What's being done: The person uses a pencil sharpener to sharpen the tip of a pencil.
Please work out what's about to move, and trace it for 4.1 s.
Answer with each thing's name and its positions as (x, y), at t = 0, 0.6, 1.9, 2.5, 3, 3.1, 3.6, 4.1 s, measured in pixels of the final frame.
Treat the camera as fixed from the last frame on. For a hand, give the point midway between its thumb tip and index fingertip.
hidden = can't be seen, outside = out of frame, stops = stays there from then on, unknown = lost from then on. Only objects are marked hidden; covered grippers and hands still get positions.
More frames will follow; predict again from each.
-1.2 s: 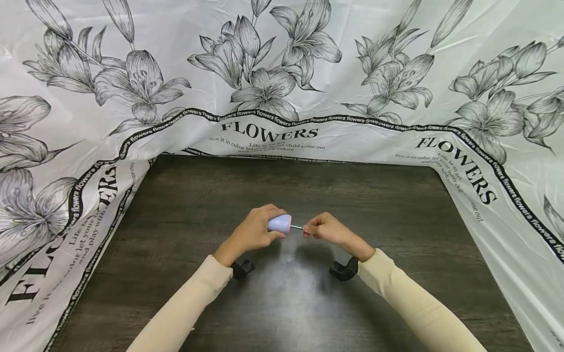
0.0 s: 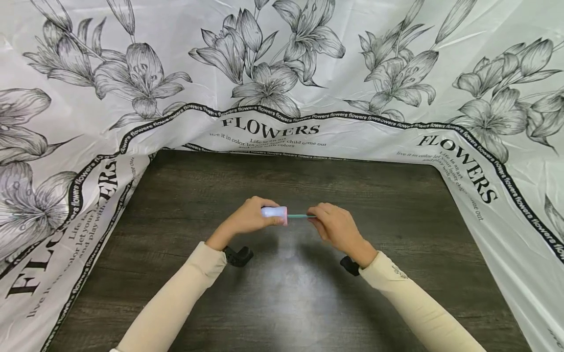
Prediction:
lavender and pink pencil sharpener: (275, 214) (275, 219) (278, 218) (276, 226) (283, 220) (278, 217) (269, 221) (277, 225)
teal pencil: (302, 216) (301, 225) (303, 222) (303, 225) (307, 223) (304, 218) (298, 219) (302, 229)
left hand: (278, 217) (279, 224) (279, 222) (281, 230) (285, 223) (282, 221) (269, 221) (278, 226)
right hand: (300, 218) (294, 228) (296, 225) (299, 223) (300, 226) (300, 221) (300, 216) (296, 232)

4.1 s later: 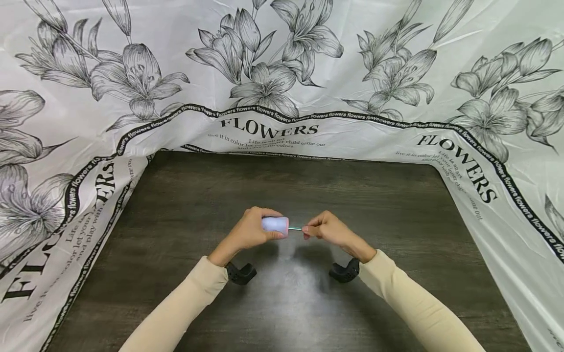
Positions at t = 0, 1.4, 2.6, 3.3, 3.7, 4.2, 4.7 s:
teal pencil: (301, 230) (300, 218) (299, 219) (303, 219) (300, 224) (303, 235) (303, 221)
right hand: (296, 234) (298, 217) (299, 215) (297, 223) (298, 221) (298, 240) (301, 219)

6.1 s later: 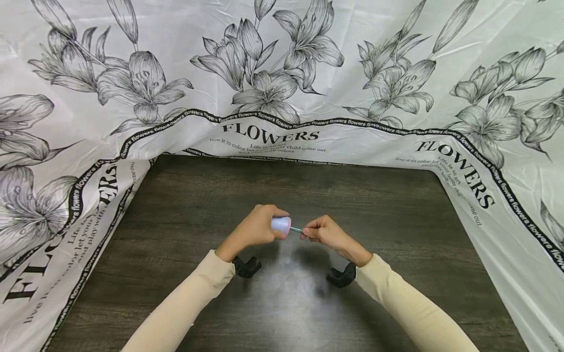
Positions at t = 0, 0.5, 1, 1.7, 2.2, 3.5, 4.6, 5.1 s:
teal pencil: (302, 232) (303, 223) (304, 232) (299, 224) (302, 226) (301, 218) (301, 220) (303, 225)
left hand: (282, 229) (279, 225) (286, 230) (276, 225) (281, 227) (279, 218) (280, 219) (282, 222)
right hand: (295, 235) (300, 222) (298, 235) (295, 223) (296, 230) (298, 220) (299, 221) (295, 229)

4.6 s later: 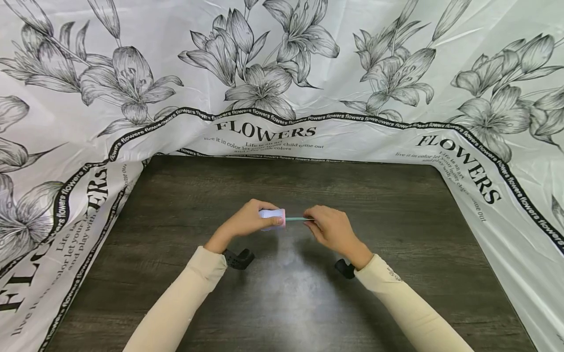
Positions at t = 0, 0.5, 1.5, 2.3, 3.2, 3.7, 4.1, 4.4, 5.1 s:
lavender and pink pencil sharpener: (273, 216) (275, 220) (275, 221) (276, 219) (277, 224) (271, 227) (279, 227) (268, 229) (271, 222)
teal pencil: (300, 219) (301, 225) (301, 225) (303, 217) (299, 228) (297, 224) (300, 231) (295, 225) (298, 224)
left hand: (277, 219) (280, 222) (280, 224) (279, 219) (279, 224) (276, 227) (280, 228) (272, 229) (275, 224)
right hand: (297, 221) (293, 229) (294, 226) (299, 218) (292, 232) (293, 223) (294, 235) (292, 223) (291, 227)

